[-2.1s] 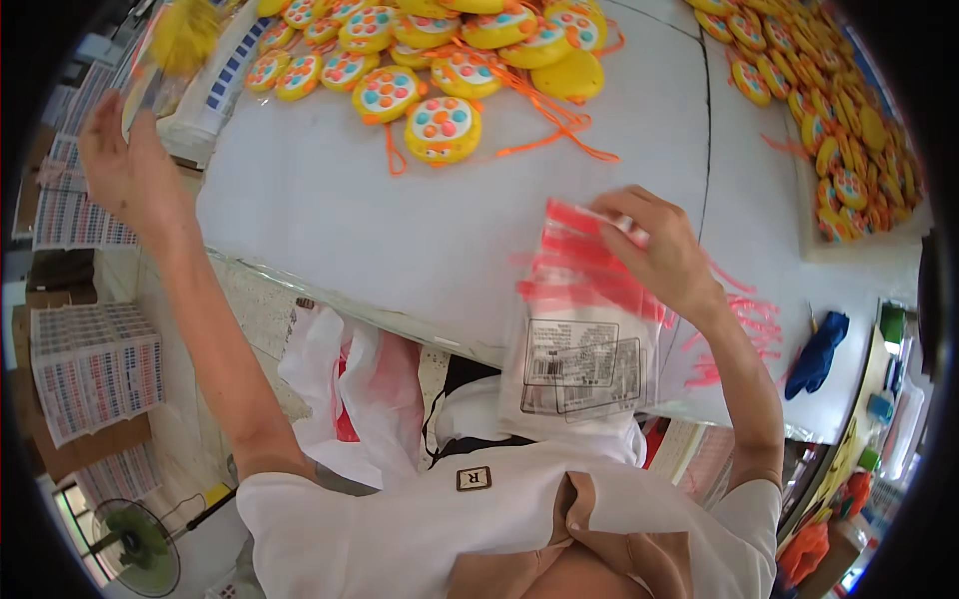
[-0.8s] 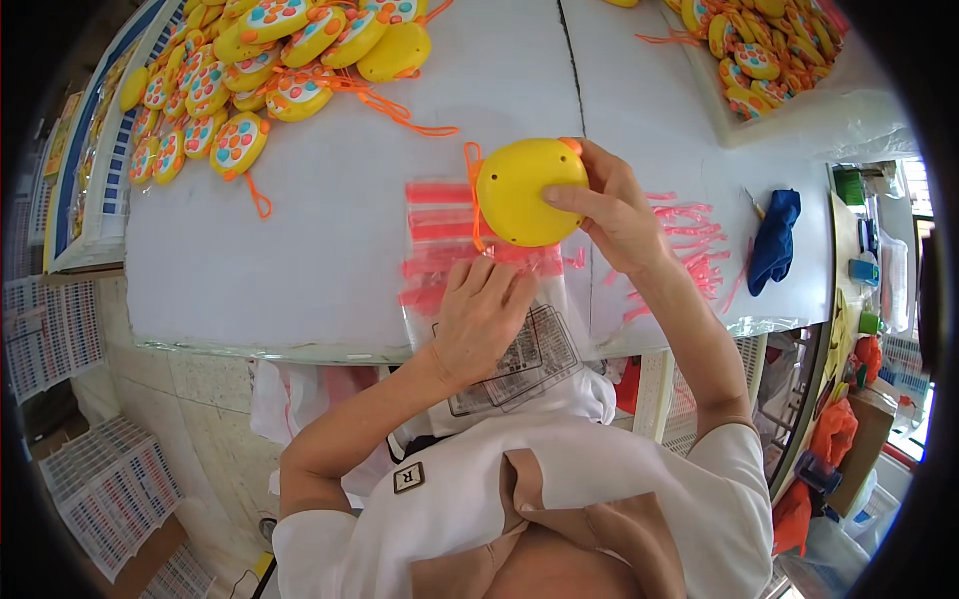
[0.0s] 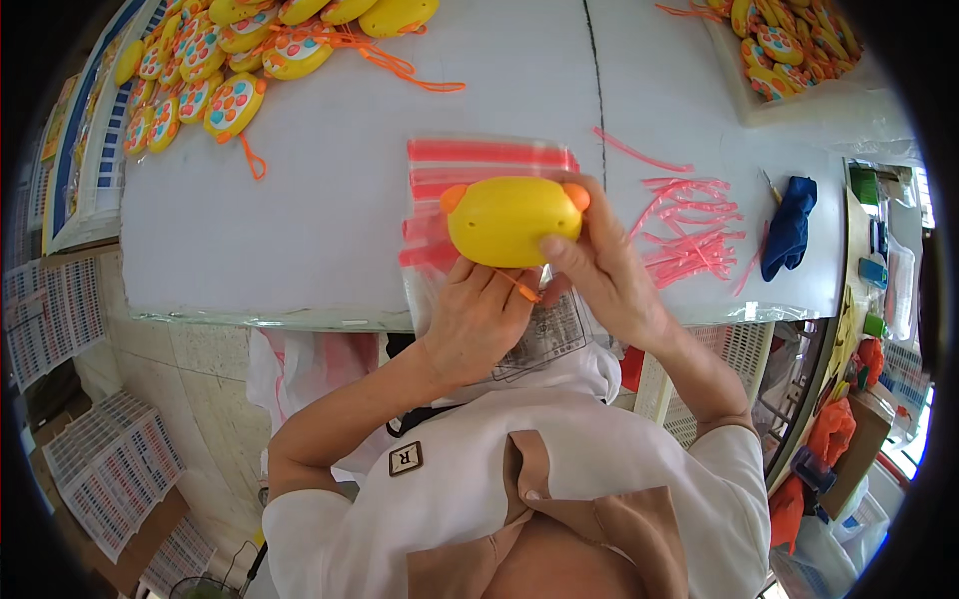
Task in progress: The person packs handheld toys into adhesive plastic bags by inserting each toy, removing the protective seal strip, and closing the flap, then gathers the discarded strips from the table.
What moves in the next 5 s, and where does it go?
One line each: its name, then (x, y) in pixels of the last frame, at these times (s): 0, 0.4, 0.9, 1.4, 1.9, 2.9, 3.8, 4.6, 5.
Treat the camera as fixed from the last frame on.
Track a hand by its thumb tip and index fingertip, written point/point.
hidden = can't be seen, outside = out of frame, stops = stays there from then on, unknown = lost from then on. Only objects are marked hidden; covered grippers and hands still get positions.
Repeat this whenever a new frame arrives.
yellow toy with orange lanyard: (514, 220) (522, 251) (513, 316) (508, 326) (509, 318) (523, 302) (511, 299) hidden hidden
yellow toy with orange lanyard: (399, 13) (399, 13) (399, 13) (399, 13) (399, 13) (399, 13) (399, 13) (401, 12) (511, 59)
clear printed adhesive bag: (509, 307) (489, 307) (506, 298) (501, 306) (514, 301) (516, 287) (503, 288) hidden hidden
pink seal strip: hidden (445, 247) (506, 231) (472, 226) (519, 217) hidden hidden hidden hidden
left hand: (524, 295)/(530, 271) (443, 273)/(428, 239) (457, 216)/(458, 181) (474, 239)/(492, 236) (465, 240)/(479, 233) (450, 239)/(462, 234) (430, 267)/(413, 282) (505, 265)/(505, 228) (514, 287)/(519, 251)
right hand: (545, 234)/(544, 190) (561, 268)/(560, 217) (536, 278)/(526, 263) (495, 248)/(500, 232) (546, 204)/(554, 197) (569, 242)/(573, 228) (600, 250)/(576, 253) (401, 4)/outside (523, 60)/(526, 52)

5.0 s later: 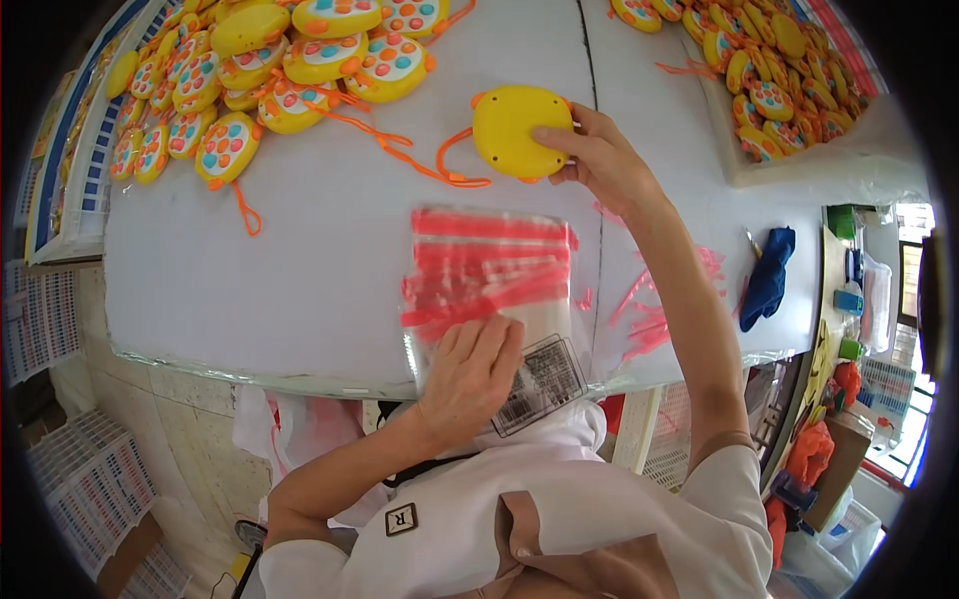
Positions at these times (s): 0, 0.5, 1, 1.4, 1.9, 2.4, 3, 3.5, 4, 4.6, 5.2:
yellow toy with orange lanyard: (523, 132) (565, 241) (586, 297) (584, 314) (575, 331) (590, 382) (552, 345) (524, 411) (526, 412) (536, 391) (541, 384)
yellow toy with orange lanyard: (337, 15) (337, 15) (337, 15) (337, 15) (337, 15) (337, 15) (337, 15) (337, 15) (337, 15) (337, 15) (411, 36)
clear printed adhesive bag: (499, 364) (502, 358) (503, 365) (503, 374) (504, 385) (496, 383) (510, 396) (516, 398) (520, 398) (532, 377) (534, 381)
pink seal strip: hidden hidden hidden hidden hidden hidden (482, 322) (510, 315) (500, 326) (675, 272) hidden
left hand: (511, 356)/(518, 325) (507, 345)/(517, 319) (508, 347)/(520, 316) (505, 352)/(515, 334) (509, 372)/(513, 351) (502, 360)/(511, 339) (455, 345)/(453, 325) (487, 321)/(504, 317) (495, 330)/(505, 328) (478, 329)/(486, 326) (466, 328)/(474, 339)
right hand: (533, 131)/(531, 117) (576, 251)/(575, 210) (590, 316)/(596, 273) (587, 330)/(593, 290) (579, 347)/(586, 308) (606, 396)/(600, 336) (576, 351)/(576, 299) (539, 339)/(537, 324) (519, 318)/(514, 309) (715, 275)/(711, 261) (592, 332)/(585, 331)

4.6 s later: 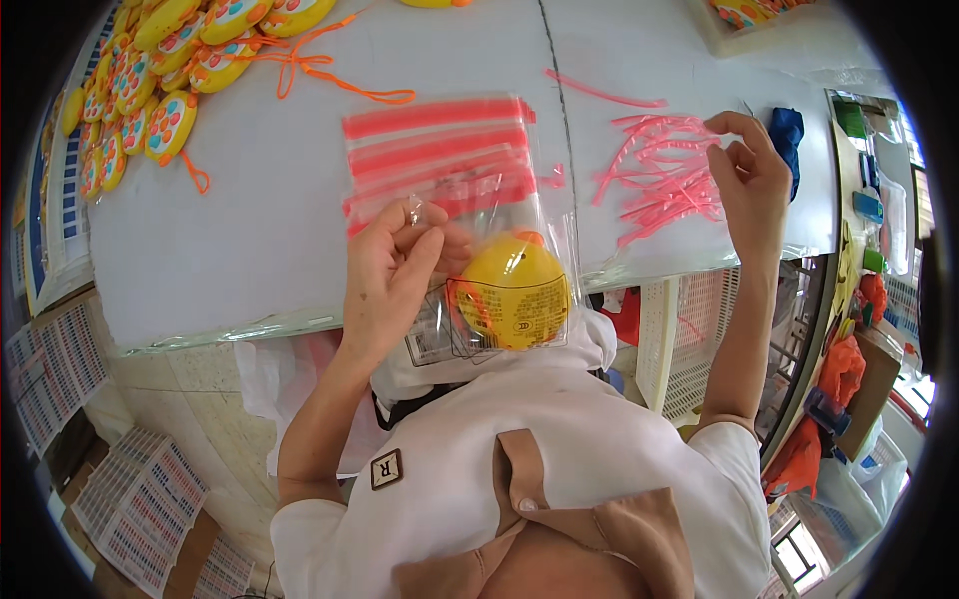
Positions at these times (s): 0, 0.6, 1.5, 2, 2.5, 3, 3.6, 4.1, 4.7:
yellow toy with orange lanyard: (435, 1) outside outside (467, 37) (542, 240) (463, 203) (487, 281) (481, 311) (499, 287)
clear printed adhesive bag: hidden hidden (435, 244) (466, 259) (461, 267) (467, 280) (470, 277) (473, 289) (483, 269)
pink seal strip: hidden hidden hidden hidden hidden hidden (455, 208) (438, 201) (608, 149)
left hand: (436, 229)/(447, 224) (423, 230)/(436, 241) (330, 219)/(309, 152) (480, 245)/(485, 222) (473, 243)/(472, 195) (482, 268)/(487, 248) (411, 204)/(426, 199) (442, 212)/(460, 199) (424, 214)/(435, 215)
right hand: (716, 146)/(707, 129) (578, 220)/(569, 220) (458, 2)/outside (498, 41)/(487, 52) (574, 263)/(556, 198) (514, 232)/(503, 167) (520, 250)/(502, 224) (458, 206)/(450, 190) (665, 128)/(664, 126)

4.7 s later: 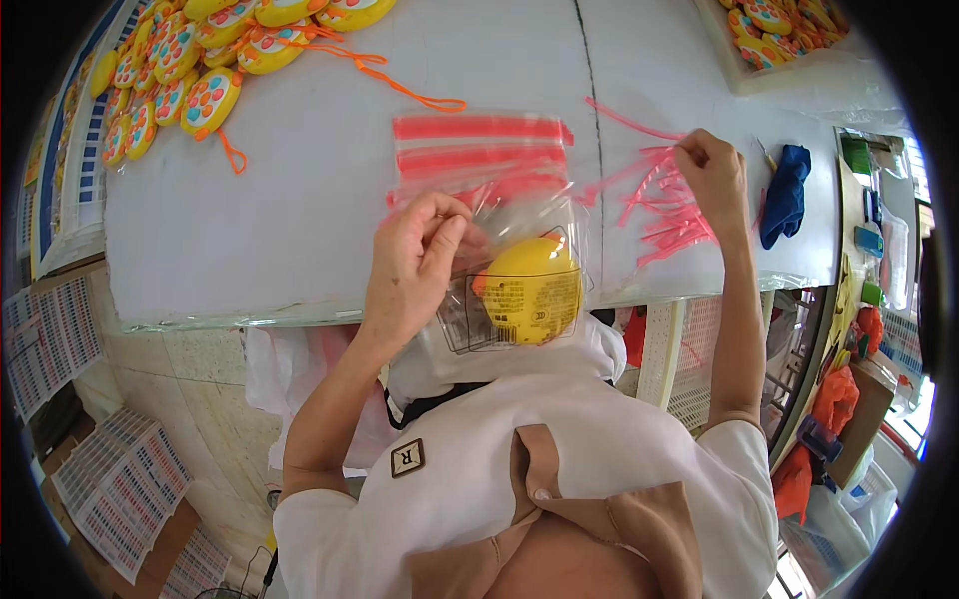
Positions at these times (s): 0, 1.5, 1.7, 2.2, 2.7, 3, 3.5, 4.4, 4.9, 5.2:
yellow toy with orange lanyard: (530, 289) (454, 257) (140, 133) hidden hidden hidden hidden hidden hidden hidden
yellow toy with orange lanyard: (354, 9) (354, 9) (354, 9) (338, 13) (344, 27) (429, 38) (541, 113) (557, 222) (575, 183) (505, 212)
clear printed adhesive bag: (515, 273) (451, 243) (134, 131) hidden hidden hidden hidden hidden hidden hidden
clear printed adhesive bag: hidden hidden (482, 261) (482, 261) (482, 261) (482, 261) (489, 259) (494, 280) (491, 279) (483, 285)
left hand: (459, 218)/(468, 220) (357, 241)/(342, 257) (76, 212)/(77, 214) (514, 255)/(506, 206) (512, 241)/(513, 205) (523, 249)/(515, 233) (523, 240)/(526, 227) (505, 241)/(510, 221) (504, 246)/(505, 233) (508, 279)/(513, 260)
right hand: (680, 155)/(679, 153) (603, 187)/(583, 192) (589, 110)/(571, 110) (374, 19)/outside (372, 32)/(327, 15) (435, 52)/(429, 24) (560, 117)/(550, 100) (587, 223)/(580, 198) (594, 207)/(574, 158) (542, 239)/(546, 175)

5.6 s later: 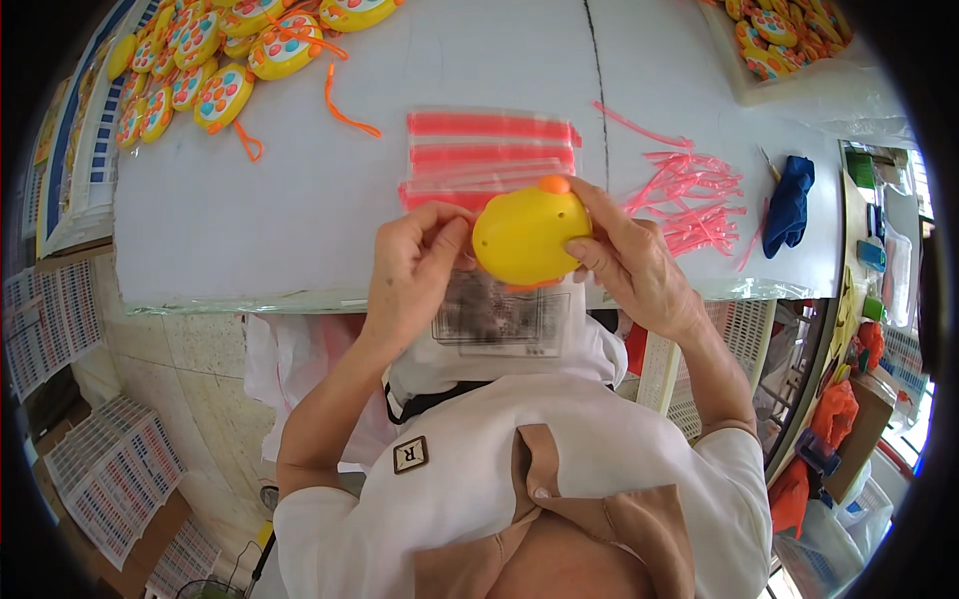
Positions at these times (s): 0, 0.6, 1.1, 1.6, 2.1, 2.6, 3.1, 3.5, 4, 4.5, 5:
yellow toy with orange lanyard: (530, 235) (519, 310) (522, 310) (530, 286) (536, 286) (536, 278) (142, 120) hidden hidden hidden hidden
yellow toy with orange lanyard: (358, 9) (358, 9) (358, 9) (358, 9) (358, 9) (358, 9) (358, 9) (356, 9) (460, 65) (559, 262) (500, 197)
clear printed adhesive bag: (502, 288) (513, 289) (514, 293) (520, 267) (524, 269) (520, 275) (141, 121) hidden hidden hidden hidden
pink seal strip: hidden (482, 213) (509, 217) (675, 172) hidden hidden hidden hidden hidden hidden hidden
left hand: (462, 223)/(476, 226) (482, 225)/(500, 223) (481, 229)/(492, 229) (459, 223)/(474, 224) (466, 230)/(478, 222) (448, 239)/(461, 258) (81, 201)/(84, 200) (506, 261)/(499, 211) (497, 252)/(504, 232) (497, 240)/(509, 194) (506, 266)/(508, 250)
right hand: (575, 242)/(567, 181) (507, 221)/(499, 204) (517, 204)/(518, 187) (724, 186)/(715, 162) (573, 225)/(573, 210) (597, 227)/(586, 228) (535, 112)/(524, 110) (368, 26)/outside (461, 76)/(457, 47) (584, 282)/(544, 223) (536, 212)/(534, 162)

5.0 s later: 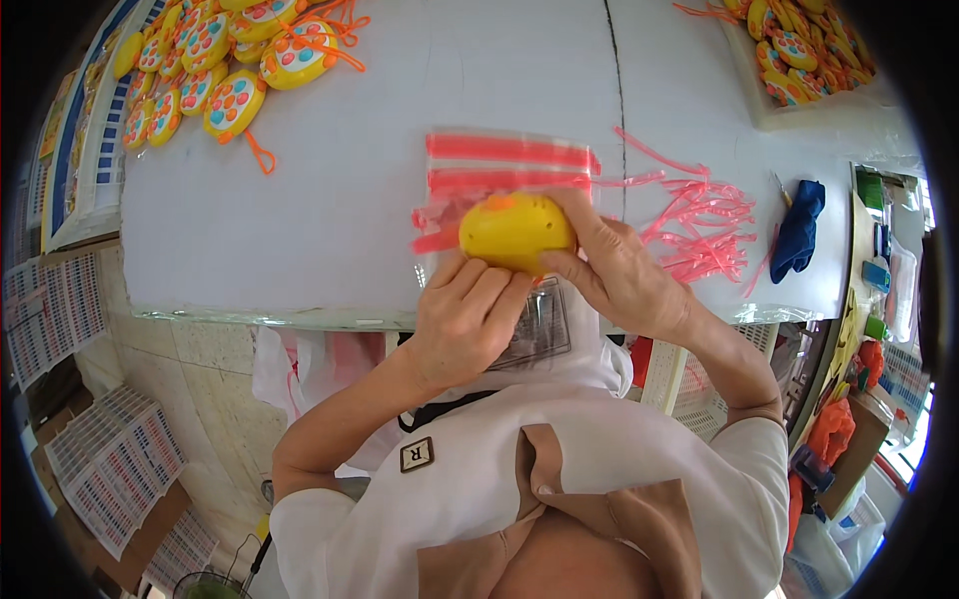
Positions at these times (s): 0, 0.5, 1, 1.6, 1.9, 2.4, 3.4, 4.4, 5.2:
yellow toy with orange lanyard: (517, 232) (515, 261) (515, 268) (516, 254) (513, 287) (524, 323) (528, 300) (534, 285) hidden
clear printed adhesive bag: (506, 299) (503, 318) (498, 316) (512, 274) (514, 281) (515, 296) (517, 293) (522, 283) hidden
pink seal strip: hidden hidden hidden (491, 188) (512, 198) (493, 212) (606, 185) (664, 159) (664, 159)
left hand: (518, 294)/(521, 280) (448, 247)/(454, 241) (456, 238)/(459, 216) (456, 174)/(460, 157) (454, 179)/(460, 165) (482, 212)/(496, 208) (452, 228)/(465, 228) (434, 241)/(446, 253) (158, 139)/(138, 138)
right hand: (551, 246)/(552, 195) (562, 267)/(542, 206) (558, 266)/(536, 208) (526, 235)/(515, 197) (518, 270)/(526, 255) (508, 229)/(510, 207) (684, 154)/(683, 149) (579, 211)/(572, 218) (598, 216)/(583, 219)

